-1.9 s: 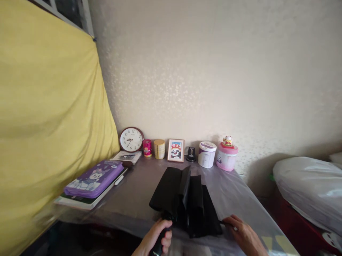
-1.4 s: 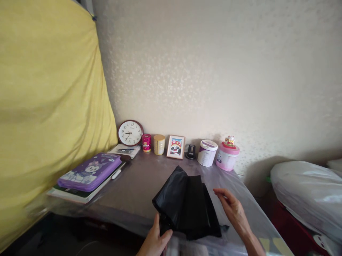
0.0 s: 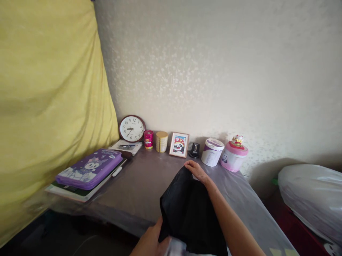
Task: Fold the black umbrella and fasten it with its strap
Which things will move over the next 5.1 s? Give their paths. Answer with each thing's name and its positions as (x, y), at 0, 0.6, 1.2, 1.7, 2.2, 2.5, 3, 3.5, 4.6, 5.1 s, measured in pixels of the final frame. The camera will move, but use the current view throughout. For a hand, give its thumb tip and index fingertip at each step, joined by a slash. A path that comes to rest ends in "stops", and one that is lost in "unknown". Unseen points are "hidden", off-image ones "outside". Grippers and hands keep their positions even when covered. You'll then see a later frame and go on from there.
black folding umbrella: (188, 209) (187, 211) (191, 215) (193, 215) (191, 219) (194, 214) stops
left hand: (168, 238)/(169, 215) (166, 241)/(166, 218) (172, 245)/(167, 213) (175, 248)/(173, 216) (174, 247)/(169, 215) (174, 247)/(169, 216) (175, 246)/(170, 217) (175, 247)/(170, 218) (174, 248)/(180, 221) (174, 248)/(179, 220)
right hand: (185, 165)/(184, 166) (185, 170)/(185, 173) (188, 174)/(190, 178) (189, 178)/(188, 179) (185, 184)/(184, 187) (210, 173)/(208, 173) (213, 213)/(217, 213) (206, 192)/(206, 199) (194, 185)/(192, 184) (194, 179)/(192, 178)

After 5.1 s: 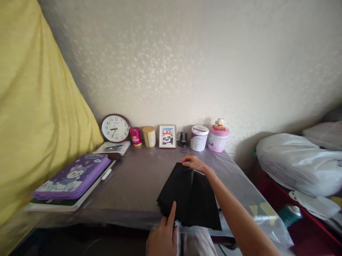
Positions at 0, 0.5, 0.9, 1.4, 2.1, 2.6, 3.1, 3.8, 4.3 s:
left hand: (171, 226)/(174, 203) (171, 226)/(170, 204) (172, 225)/(169, 205) (172, 225)/(167, 206) (172, 223)/(167, 205) (172, 224)/(168, 205) (173, 225)/(163, 201) (172, 226)/(171, 204) (173, 226)/(169, 205)
right hand: (183, 164)/(182, 164) (179, 162)/(178, 163) (177, 177)/(175, 178) (196, 160)/(194, 162) (206, 186)/(206, 186) (185, 172)/(186, 168) (174, 175)/(179, 168) (179, 189)/(175, 187) (181, 169)/(178, 166)

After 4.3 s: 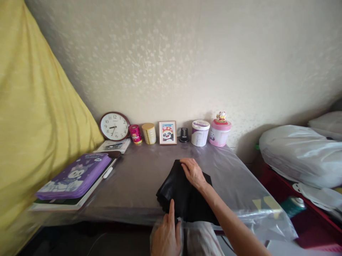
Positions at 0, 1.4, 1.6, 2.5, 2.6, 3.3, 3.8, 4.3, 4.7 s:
right hand: (182, 166)/(179, 163) (204, 175)/(205, 180) (204, 174)/(205, 181) (180, 167)/(180, 164) (180, 169)/(179, 165) (179, 196)/(174, 192) (182, 165)/(179, 162) (196, 165)/(194, 163) (207, 179)/(205, 181)

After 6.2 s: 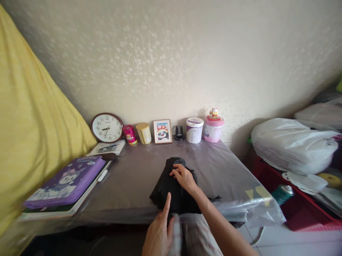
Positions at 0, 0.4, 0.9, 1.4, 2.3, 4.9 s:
left hand: (170, 216)/(166, 195) (169, 215)/(166, 198) (169, 215)/(165, 197) (169, 215)/(165, 198) (166, 214)/(161, 198) (158, 207)/(156, 199)
right hand: (174, 170)/(172, 166) (175, 186)/(170, 184) (179, 169)/(175, 165) (187, 159)/(185, 157) (194, 170)/(194, 173) (196, 175)/(194, 181)

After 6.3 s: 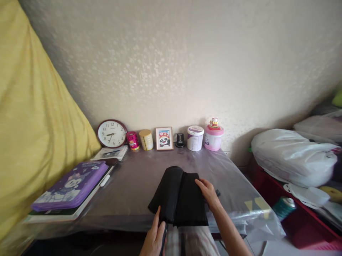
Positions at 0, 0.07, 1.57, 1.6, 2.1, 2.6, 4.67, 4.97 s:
right hand: (196, 179)/(195, 179) (197, 177)/(195, 179) (200, 180)/(199, 185) (200, 180)/(199, 185) (195, 181)/(195, 183) unknown

